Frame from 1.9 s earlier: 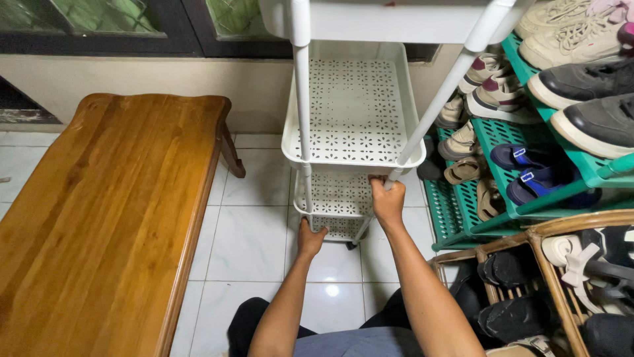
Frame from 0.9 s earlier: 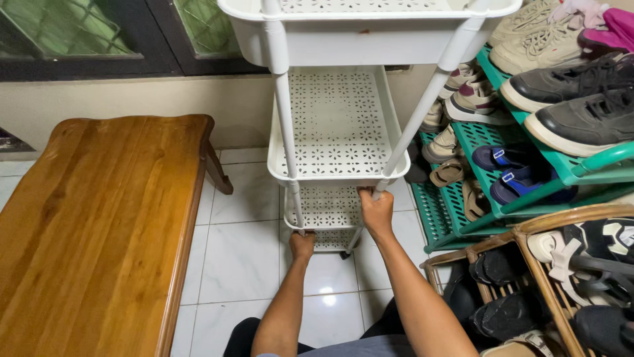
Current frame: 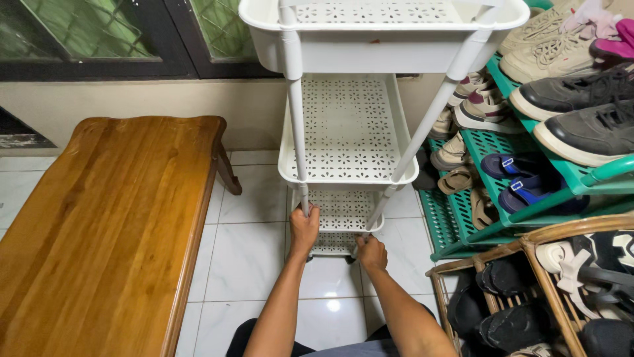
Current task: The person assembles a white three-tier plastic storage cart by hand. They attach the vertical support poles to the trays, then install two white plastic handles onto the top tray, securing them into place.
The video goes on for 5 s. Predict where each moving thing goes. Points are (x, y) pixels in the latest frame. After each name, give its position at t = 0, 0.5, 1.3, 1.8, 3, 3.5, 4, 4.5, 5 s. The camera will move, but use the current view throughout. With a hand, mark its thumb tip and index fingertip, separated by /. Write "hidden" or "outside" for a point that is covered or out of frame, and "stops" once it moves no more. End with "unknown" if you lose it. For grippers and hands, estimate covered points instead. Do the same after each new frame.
white plastic tiered storage cart: (347, 139) (347, 138) (350, 139) (349, 136) (354, 134) (351, 120) (351, 134) stops
left hand: (316, 206)/(314, 216) (316, 206)/(312, 217) (310, 164)/(290, 145) (322, 139)/(307, 158) outside outside (293, 8)/outside (314, 175)/(306, 172) (311, 175)/(304, 176)
right hand: (357, 237)/(363, 239) (356, 238)/(363, 244) (435, 157)/(441, 143) (390, 133)/(403, 155) (506, 15)/(488, 17) (493, 17)/(492, 25) (487, 29)/(498, 15) (391, 177)/(401, 170) (388, 175)/(396, 174)

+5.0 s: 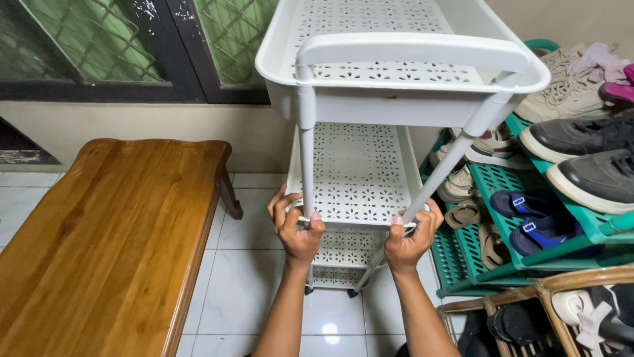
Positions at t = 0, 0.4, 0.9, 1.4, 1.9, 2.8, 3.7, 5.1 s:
white plastic tiered storage cart: (357, 174) (353, 173) (355, 169) (357, 167) (360, 180) (360, 172) (371, 180) (346, 176)
left hand: (317, 213)/(309, 213) (316, 210)/(310, 212) (316, 245)/(279, 218) (319, 259)/(308, 250) (316, 256)/(308, 247) (314, 289)/(302, 272) (313, 284)/(310, 281) (323, 268)/(314, 256)
right hand: (395, 216)/(403, 216) (396, 215)/(405, 213) (398, 250)/(433, 234) (366, 267)/(372, 256) (369, 262)/(372, 252) (363, 262)/(371, 247) (363, 262)/(371, 247) (352, 319)/(363, 289)

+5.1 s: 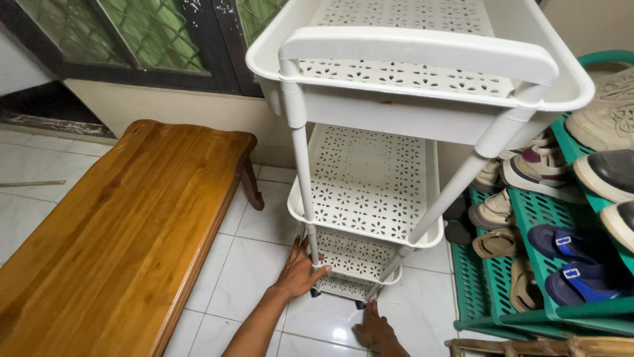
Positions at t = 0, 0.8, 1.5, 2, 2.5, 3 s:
white plastic tiered storage cart: (369, 181) (372, 177) (375, 176) (370, 177) (356, 181) (365, 176)
left hand: (329, 270)/(323, 256) (330, 270)/(325, 253) (408, 279)/(393, 258) (394, 276)/(386, 267) (332, 265)/(328, 258) (285, 227)/(285, 220)
right hand: (354, 327)/(371, 300) (407, 268)/(404, 267) (444, 186)/(449, 170) (430, 204)/(427, 182) (371, 231)/(381, 222) (314, 239)/(322, 219)

